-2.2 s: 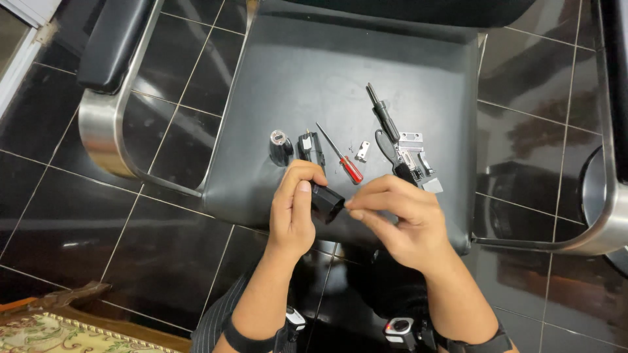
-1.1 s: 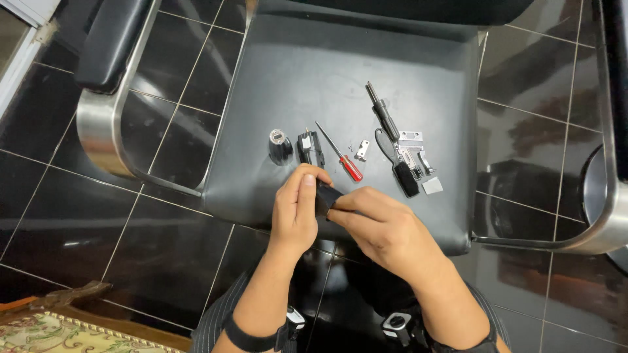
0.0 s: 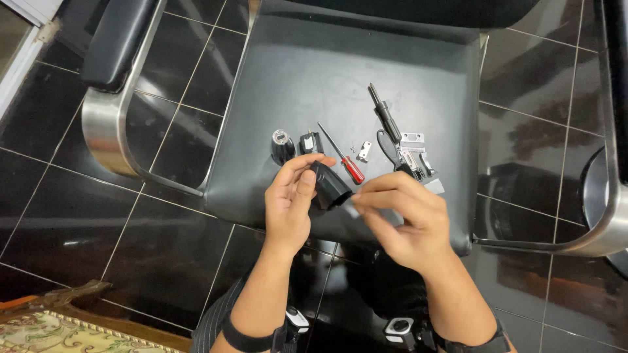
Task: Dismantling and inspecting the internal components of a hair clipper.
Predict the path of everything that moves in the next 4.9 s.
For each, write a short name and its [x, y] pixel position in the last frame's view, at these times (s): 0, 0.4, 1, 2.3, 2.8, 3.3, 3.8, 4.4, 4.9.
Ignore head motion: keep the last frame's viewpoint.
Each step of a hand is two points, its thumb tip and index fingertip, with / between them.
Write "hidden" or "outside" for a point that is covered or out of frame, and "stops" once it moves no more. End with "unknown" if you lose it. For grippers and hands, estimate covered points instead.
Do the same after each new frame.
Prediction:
left hand: [312, 172]/[320, 157] [307, 171]/[318, 157] [306, 170]/[323, 155] [297, 169]/[311, 158] [304, 172]/[316, 161] stops
right hand: [362, 206]/[360, 196] [363, 212]/[364, 203] [352, 203]/[351, 194] [373, 194]/[368, 181] [351, 204]/[341, 193] [355, 201]/[344, 189] [349, 205]/[342, 196] [356, 194]/[362, 183] [350, 195]/[357, 186]

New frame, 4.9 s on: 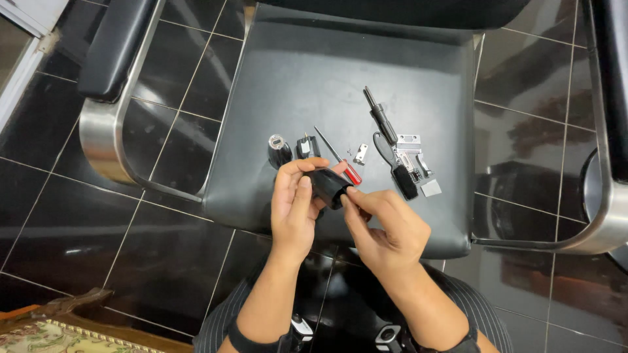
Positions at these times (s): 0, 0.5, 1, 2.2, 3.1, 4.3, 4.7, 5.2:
small black cleaning brush: [350, 192] [351, 190] [355, 196] [336, 206] [344, 195] [344, 206] [342, 202] [363, 201]
left hand: [304, 177]/[311, 167] [302, 176]/[309, 165] [292, 171]/[306, 162] [301, 174]/[311, 166] [299, 174]/[312, 166] [298, 173]/[313, 165] [300, 175]/[315, 168] [327, 198]/[312, 162]
right hand: [346, 197]/[353, 188] [351, 193]/[359, 187] [364, 197]/[368, 193] [339, 210]/[342, 204] [349, 198]/[352, 189] [354, 204]/[354, 200] [349, 204]/[351, 202] [345, 199]/[348, 207]

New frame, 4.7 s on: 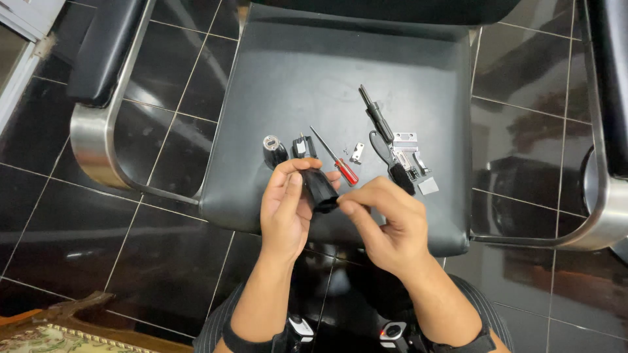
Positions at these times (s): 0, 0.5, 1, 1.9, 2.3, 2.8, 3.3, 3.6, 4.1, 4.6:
black plastic clipper housing: [319, 190] [317, 190] [331, 189] [348, 173] [334, 184] [324, 188] [313, 191] [310, 192] [310, 195] [311, 199]
small black cleaning brush: [338, 201] [359, 199] [364, 202] [380, 193] [373, 202] [385, 180] [344, 192] [330, 202] hidden hidden
left hand: [296, 174]/[311, 167] [323, 197]/[308, 161] [340, 205]/[329, 172] [317, 197]/[331, 153] [329, 200]/[333, 168] [321, 198]/[320, 175] [296, 179]/[313, 184] [284, 174]/[305, 194] [290, 182]/[310, 193] [291, 178]/[312, 194]
right hand: [345, 203]/[346, 200] [342, 197]/[345, 205] [334, 214]/[330, 185] [343, 201]/[347, 187] [336, 211]/[340, 185] [402, 171]/[386, 161] [369, 200]/[356, 199] [350, 214]/[340, 208] [335, 216]/[330, 210] [341, 216]/[340, 222]

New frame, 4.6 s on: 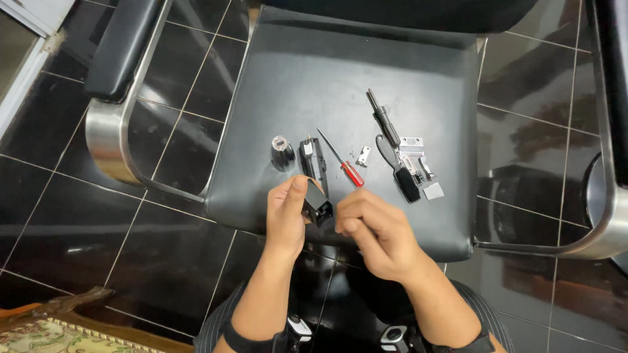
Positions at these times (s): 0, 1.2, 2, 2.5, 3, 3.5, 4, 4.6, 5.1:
black plastic clipper housing: [315, 201] [314, 203] [320, 206] [322, 205] [333, 195] [333, 187] [338, 191] [336, 191] [340, 196]
small black cleaning brush: hidden hidden [339, 214] [339, 219] [349, 208] [373, 199] [365, 199] [357, 208] [364, 203]
left hand: [296, 179]/[316, 196] [297, 175]/[315, 201] [303, 178]/[320, 199] [311, 179]/[324, 196] [317, 181]/[329, 188] [330, 186]/[333, 182] [342, 196]/[338, 188] [340, 194]/[335, 187] [343, 197]/[337, 192]
right hand: [345, 218]/[345, 224] [347, 220]/[344, 227] [361, 206]/[352, 209] [354, 209]/[347, 215] [366, 192]/[356, 200] [389, 188]/[379, 192] [381, 192]/[375, 196] [366, 198]/[366, 202] [375, 194]/[370, 198]

